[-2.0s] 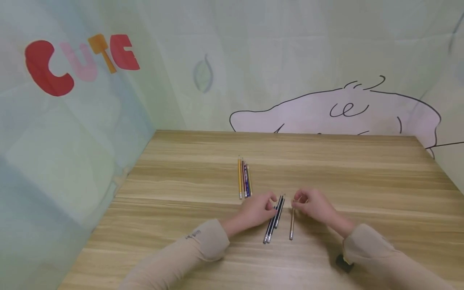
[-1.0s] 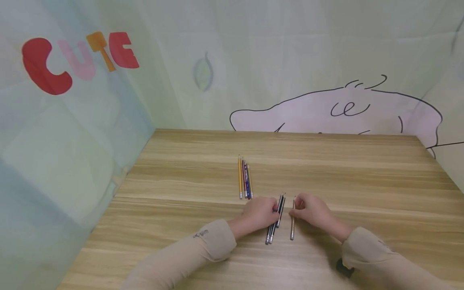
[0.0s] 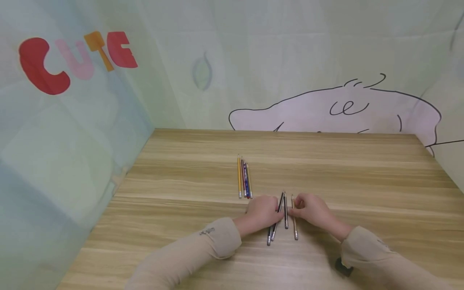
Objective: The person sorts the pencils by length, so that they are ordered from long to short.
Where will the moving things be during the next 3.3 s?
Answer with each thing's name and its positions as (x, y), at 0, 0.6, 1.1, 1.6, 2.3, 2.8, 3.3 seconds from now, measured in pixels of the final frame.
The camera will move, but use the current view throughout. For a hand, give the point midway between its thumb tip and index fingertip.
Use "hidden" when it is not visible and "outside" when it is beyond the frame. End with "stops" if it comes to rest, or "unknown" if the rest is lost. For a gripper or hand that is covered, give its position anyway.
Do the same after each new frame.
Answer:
long black pencil: (278, 217) (275, 214) (276, 216) (279, 213) (283, 192) (279, 182) (273, 175)
tan wooden pencil: (294, 217) (297, 217) (302, 216) (303, 216) (299, 194) (292, 184) (286, 180)
black and silver striped pencil: (270, 228) (266, 224) stops
left hand: (269, 214) (268, 214) (270, 214) (274, 210) (275, 191) (272, 181) (266, 174)
right hand: (282, 207) (283, 208) (287, 210) (287, 209) (288, 187) (283, 179) (276, 177)

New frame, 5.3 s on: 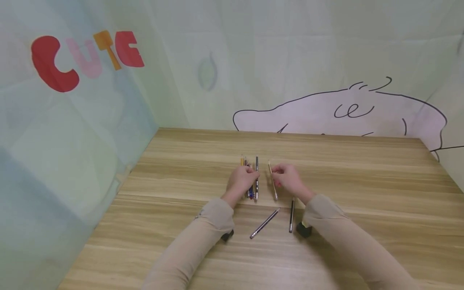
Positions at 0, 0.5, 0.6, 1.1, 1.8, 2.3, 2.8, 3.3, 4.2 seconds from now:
long black pencil: (257, 178) (254, 178) (253, 178) (249, 177) (246, 177) stops
left hand: (250, 175) (247, 174) (245, 174) (241, 175) stops

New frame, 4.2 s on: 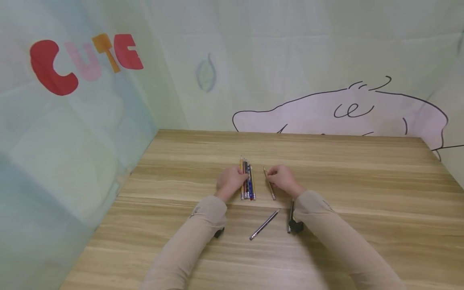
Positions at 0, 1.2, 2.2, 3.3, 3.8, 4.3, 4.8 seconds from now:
tan wooden pencil: (270, 183) (256, 184) stops
left hand: (237, 178) (236, 178) (254, 191) (262, 213) (263, 215) (263, 218) (261, 219)
right hand: (258, 177) (248, 177) (273, 190) (277, 207) stops

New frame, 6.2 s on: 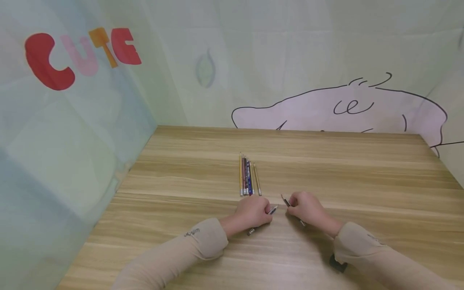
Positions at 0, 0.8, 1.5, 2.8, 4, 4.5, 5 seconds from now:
short black pencil: (293, 210) (294, 201) (288, 188) (281, 187) (275, 178) stops
black and silver striped pencil: (263, 220) (265, 208) (270, 188) (274, 183) (266, 176) stops
left hand: (259, 216) (263, 202) (263, 181) (265, 178) (257, 169) (255, 170) (254, 174)
right hand: (279, 207) (280, 196) (277, 185) (272, 185) (266, 176) stops

